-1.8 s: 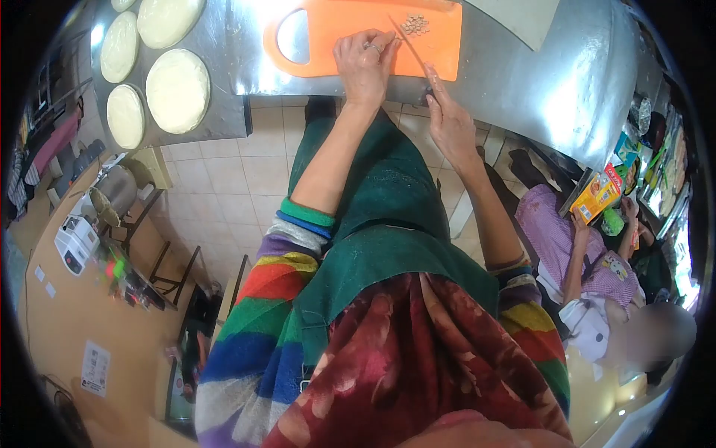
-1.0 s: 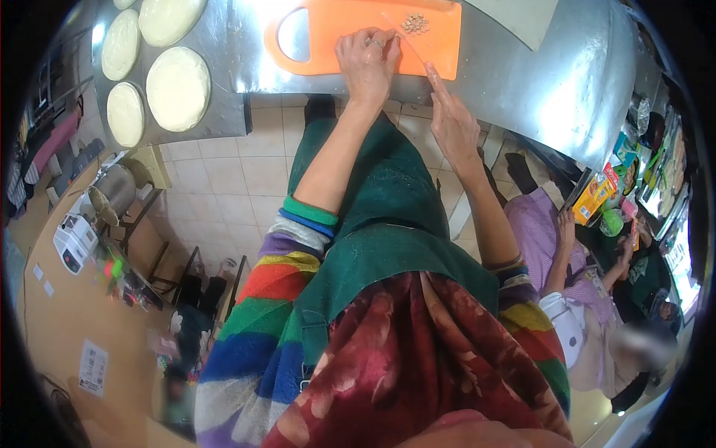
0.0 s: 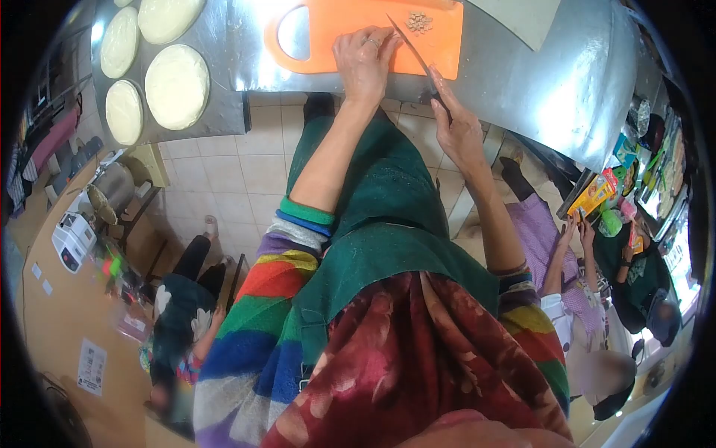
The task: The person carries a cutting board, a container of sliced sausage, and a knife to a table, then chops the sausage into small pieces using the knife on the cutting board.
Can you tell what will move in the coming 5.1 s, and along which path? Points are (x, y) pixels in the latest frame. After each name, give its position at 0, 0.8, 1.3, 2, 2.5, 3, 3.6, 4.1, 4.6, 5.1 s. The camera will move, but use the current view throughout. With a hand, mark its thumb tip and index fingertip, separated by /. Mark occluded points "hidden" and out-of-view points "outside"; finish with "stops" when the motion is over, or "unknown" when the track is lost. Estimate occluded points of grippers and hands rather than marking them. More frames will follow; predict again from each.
black-handled kitchen knife: (421, 62) (418, 62) (418, 64) (416, 63) (414, 63) (436, 55) (448, 65) (457, 79) (443, 77) (450, 76)
left hand: (398, 41)/(389, 32) (394, 40)/(387, 35) (392, 43)/(387, 37) (392, 43)/(386, 39) (391, 40)/(386, 38) (402, 36)/(394, 30) (443, 53)/outside (401, 19)/(394, 17) outside outside
right hand: (436, 103)/(435, 71) (436, 102)/(432, 71) (433, 101)/(431, 68) (435, 104)/(431, 70) (433, 101)/(428, 68) (455, 101)/(453, 67) (478, 111)/(458, 75) (478, 128)/(477, 94) (459, 117)/(456, 86) (461, 121)/(462, 90)

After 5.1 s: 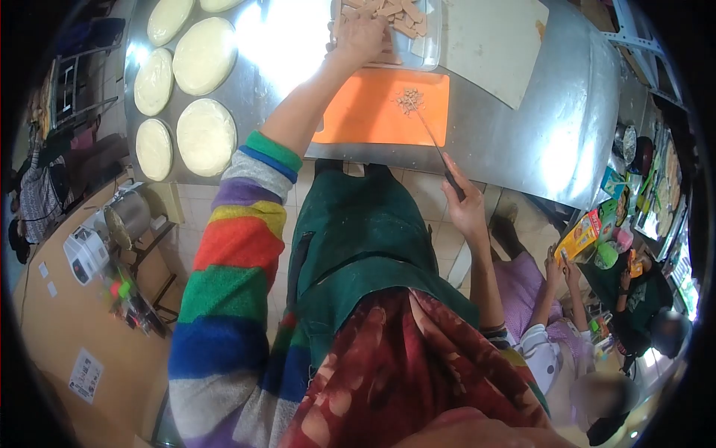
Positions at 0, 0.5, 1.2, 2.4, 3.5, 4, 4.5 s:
black-handled kitchen knife: (436, 146) (448, 141) (449, 139) (443, 143) (386, 149) (388, 145) (385, 143)
stack of sausage slices: hidden (383, 50) (394, 51) (360, 112) (363, 108) stops
left hand: (385, 42)/(381, 30) (377, 56)/(379, 47) (393, 58)/(392, 49) (368, 35)/(375, 3) (361, 116)/(352, 104) (364, 115)/(356, 101) (365, 112)/(358, 101)
right hand: (447, 184)/(446, 157) (455, 179)/(457, 152) (454, 177)/(457, 150) (447, 184)/(452, 156) (386, 187)/(391, 161) (386, 180)/(394, 155) (384, 177)/(391, 150)

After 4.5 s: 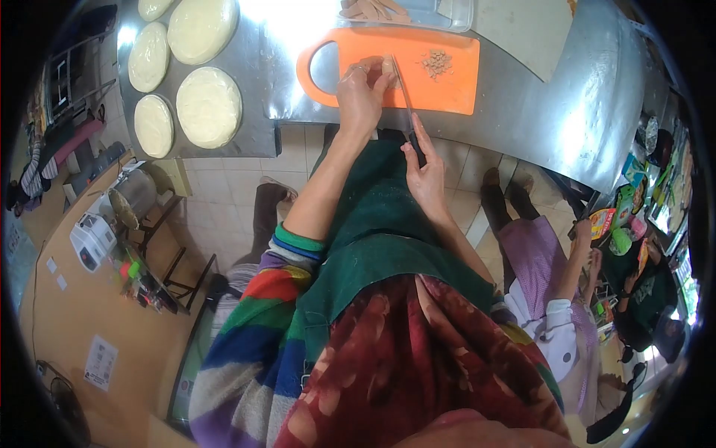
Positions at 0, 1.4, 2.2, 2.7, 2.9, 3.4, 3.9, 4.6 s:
black-handled kitchen knife: (408, 109) (406, 103) (408, 102) (405, 98) (401, 89) (402, 89) (402, 86) (408, 103)
right hand: (408, 145)/(416, 116) (408, 138)/(413, 110) (410, 142)/(415, 110) (410, 137)/(413, 106) (406, 127)/(410, 96) (408, 129)/(412, 96) (410, 126)/(415, 94) (414, 144)/(419, 113)

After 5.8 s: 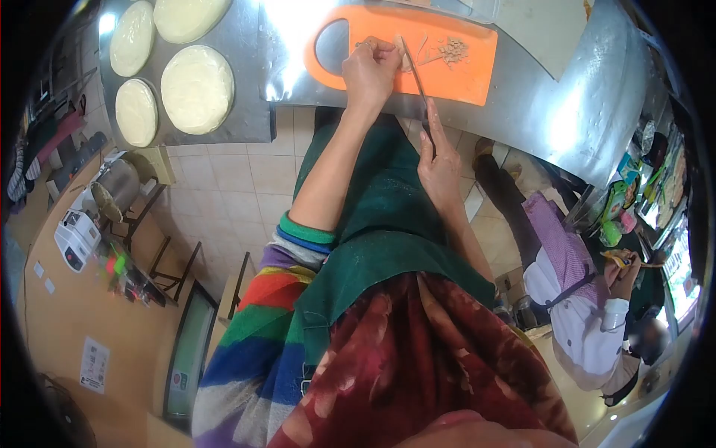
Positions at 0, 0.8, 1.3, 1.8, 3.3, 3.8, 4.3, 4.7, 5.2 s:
black-handled kitchen knife: (420, 87) (415, 75) (415, 81) (418, 96) (411, 73) (416, 87) (415, 84) (418, 91) (421, 88)
right hand: (424, 133)/(431, 101) (418, 116)/(427, 80) (416, 124)/(425, 89) (422, 139)/(429, 108) (416, 115)/(424, 79) (418, 127)/(426, 93) (422, 129)/(429, 95) stops

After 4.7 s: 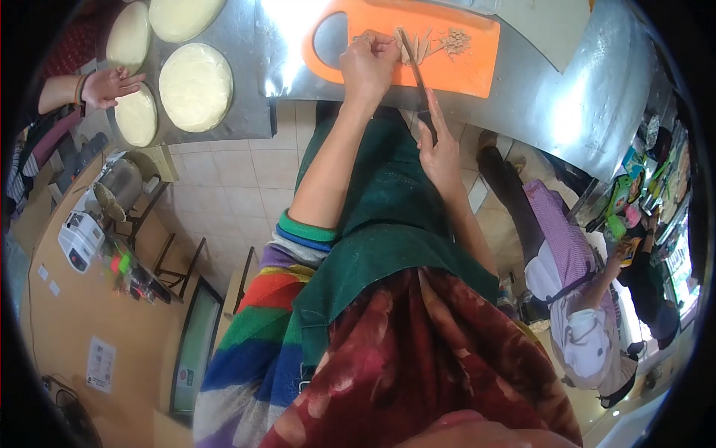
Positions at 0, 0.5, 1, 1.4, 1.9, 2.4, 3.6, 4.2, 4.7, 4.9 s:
black-handled kitchen knife: (420, 83) (422, 81) (418, 79) (414, 75) (413, 69) (410, 63) (410, 64) (419, 103) (456, 117) (456, 111)
left hand: (397, 43)/(387, 46) (395, 41)/(389, 45) (396, 41)/(389, 46) (396, 41)/(390, 45) (397, 42)/(389, 46) (396, 44)/(389, 46) (407, 51)/(393, 48) (402, 50)/(391, 47) (428, 55)/(388, 29) (438, 55)/(396, 22)
right hand: (423, 122)/(433, 88) (427, 121)/(436, 88) (423, 122)/(432, 88) (418, 118)/(429, 84) (415, 112)/(425, 77) (413, 107)/(422, 69) (411, 107)/(423, 68) (423, 151)/(433, 112) (457, 157)/(468, 122) (456, 149)/(469, 114)

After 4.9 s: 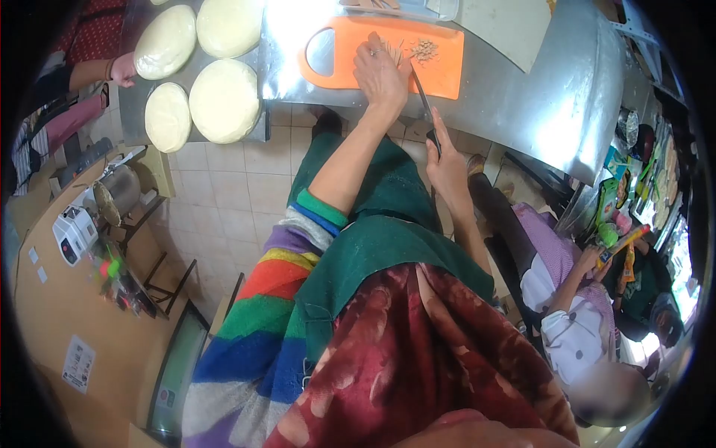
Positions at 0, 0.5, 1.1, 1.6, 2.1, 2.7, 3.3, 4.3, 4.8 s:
black-handled kitchen knife: (426, 108) (425, 104) (423, 87) (421, 88) (417, 83) stops
stack of sausage slices: (392, 53) (393, 50) (382, 55) (384, 54) (382, 55) (385, 54) (376, 55) (384, 53) (378, 52)
left hand: (410, 63)/(374, 36) (392, 62)/(379, 39) (382, 72)/(363, 41) (389, 68)/(374, 42) (372, 66)/(369, 53) (390, 69)/(378, 44) (374, 68)/(364, 49) (378, 51)/(373, 47) (379, 60)/(370, 42)
right hand: (429, 143)/(438, 109) (431, 137)/(437, 104) (428, 121)/(432, 90) (427, 122)/(430, 89) (428, 115)/(428, 84) stops

